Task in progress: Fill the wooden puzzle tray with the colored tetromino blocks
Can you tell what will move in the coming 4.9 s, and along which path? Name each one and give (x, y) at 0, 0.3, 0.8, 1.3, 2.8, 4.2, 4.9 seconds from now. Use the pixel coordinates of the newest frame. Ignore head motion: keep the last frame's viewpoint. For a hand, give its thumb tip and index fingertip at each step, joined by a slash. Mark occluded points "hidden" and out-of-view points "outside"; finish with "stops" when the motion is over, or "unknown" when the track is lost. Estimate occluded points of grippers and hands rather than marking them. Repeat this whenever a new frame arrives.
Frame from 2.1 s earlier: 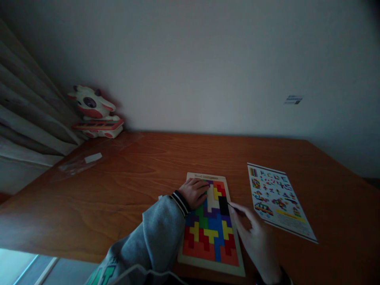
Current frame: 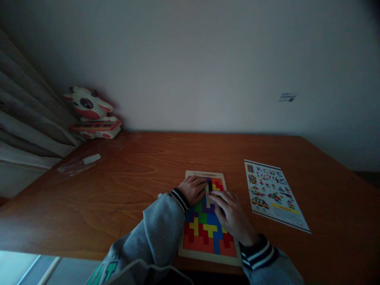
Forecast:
small white block: hidden hidden hidden hidden (161, 207) (156, 213) (155, 207)
left hand: (206, 193)/(208, 185) (205, 192)/(208, 185) (204, 190)/(208, 185) (205, 190)/(206, 187) (158, 204)/(163, 198) (162, 212)/(161, 205) (165, 214)/(166, 202)
right hand: (218, 204)/(207, 196) (215, 206)/(209, 203) (214, 205)/(209, 198) (214, 205)/(210, 199) (177, 198)/(173, 199) (175, 215)/(173, 215) (174, 215)/(169, 207)

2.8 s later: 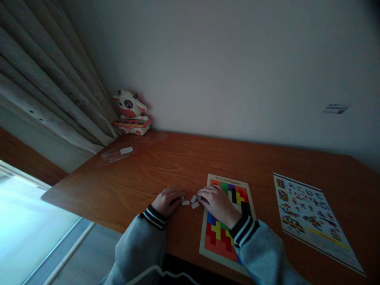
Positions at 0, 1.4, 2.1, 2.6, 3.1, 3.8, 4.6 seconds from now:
small white block: (195, 205) (196, 210) (194, 211) (195, 213) (196, 216) (197, 216) (197, 202)
left hand: (183, 199)/(187, 194) (186, 207)/(184, 200) (188, 210)/(189, 199) (180, 210)/(183, 205) (184, 209)/(182, 203) (183, 199)/(184, 195) (182, 197)/(184, 195)
right hand: (200, 198)/(196, 197) (198, 213)/(195, 213) (197, 213)/(193, 204) (196, 222)/(191, 220) (198, 219)/(193, 213) (199, 218)/(195, 215) (199, 200)/(197, 201)

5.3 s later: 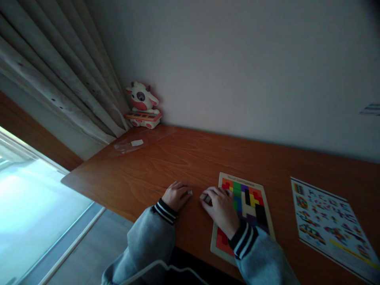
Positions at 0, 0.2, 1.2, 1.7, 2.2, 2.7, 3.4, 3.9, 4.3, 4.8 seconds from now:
small white block: (190, 192) (190, 191) (206, 200) (211, 200) (210, 198) (235, 206) (245, 209) (247, 211) (245, 213) (240, 202)
small white block: (203, 196) (204, 197) (213, 198) (223, 198) (258, 198) (264, 194) (266, 187) (268, 188) (257, 195) (249, 194)
left hand: (192, 193)/(193, 190) (192, 193)/(193, 188) (208, 205)/(211, 199) (212, 207)/(215, 198) (212, 202)/(215, 198) (238, 211)/(237, 205) (248, 217)/(248, 207) (251, 220)/(250, 209) (248, 220)/(248, 210) (242, 208)/(243, 200)
right hand: (204, 197)/(203, 195) (204, 198)/(202, 193) (214, 201)/(212, 194) (224, 201)/(222, 194) (259, 204)/(258, 196) (265, 197)/(264, 192) (268, 191)/(268, 185) (268, 193)/(268, 186) (260, 198)/(258, 192) (252, 197)/(249, 191)

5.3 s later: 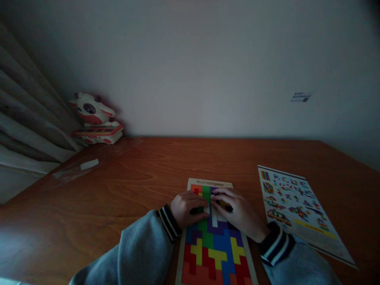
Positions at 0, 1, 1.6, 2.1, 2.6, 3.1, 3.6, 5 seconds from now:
small white block: (207, 211) (213, 210) (212, 209) (208, 204) (204, 200) stops
left hand: (210, 217)/(210, 207) (217, 219)/(215, 209) (215, 216)/(213, 206) (211, 209)/(210, 202) (206, 202)/(206, 198) stops
right hand: (215, 203)/(211, 199) (219, 208)/(213, 197) (219, 205)/(214, 198) (215, 206)/(212, 198) (217, 217)/(211, 213) (217, 216)/(213, 214) (216, 213)/(213, 211) (217, 210)/(213, 203)

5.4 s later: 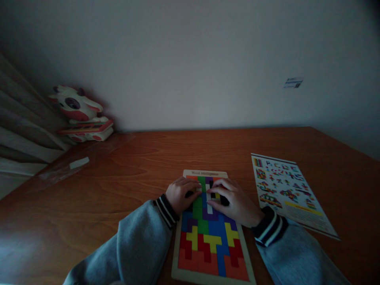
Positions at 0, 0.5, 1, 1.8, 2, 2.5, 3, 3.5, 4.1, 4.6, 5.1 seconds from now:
small white block: (199, 190) (206, 195) (208, 198) (208, 201) (209, 201) (210, 200) (210, 201) (211, 200) hidden hidden hidden
left hand: (201, 192)/(202, 187) (206, 201)/(209, 193) (207, 204)/(208, 195) (209, 208)/(208, 199) (209, 208)/(208, 199) (209, 208)/(209, 199) (209, 208)/(209, 199) (208, 207)/(212, 191) (208, 206)/(213, 198) (209, 211)/(211, 206) (209, 210)/(210, 207)
right hand: (210, 201)/(208, 193) (209, 199)/(208, 200) (220, 185)/(218, 184) (217, 199)/(212, 197) (217, 198)/(213, 198) (215, 197)/(212, 189) (215, 198)/(211, 188) (211, 201)/(210, 198) (219, 194)/(214, 189) (216, 202)/(219, 203) (216, 204)/(214, 199)

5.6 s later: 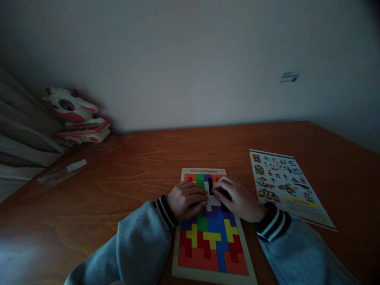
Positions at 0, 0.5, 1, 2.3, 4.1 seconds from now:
wooden puzzle tray with colored blocks: (209, 219) (208, 219) (200, 186) (199, 174) (210, 167)
black straight block: (211, 187) (211, 187) (211, 187) (211, 187) (201, 146)
small white block: hidden (192, 165) (192, 165) (192, 165) (196, 154)
small white block: (207, 186) (207, 186) (207, 186) (207, 186) (202, 148)
small white block: hidden (196, 166) (196, 166) (196, 166) (200, 154)
left hand: (207, 203)/(209, 200) (186, 205)/(190, 181) (177, 190)/(173, 167) (176, 185)/(179, 173) (195, 207)/(191, 175)
right hand: (216, 191)/(214, 192) (226, 177)/(226, 175) (225, 178)/(224, 168) (231, 171)/(224, 168) unknown

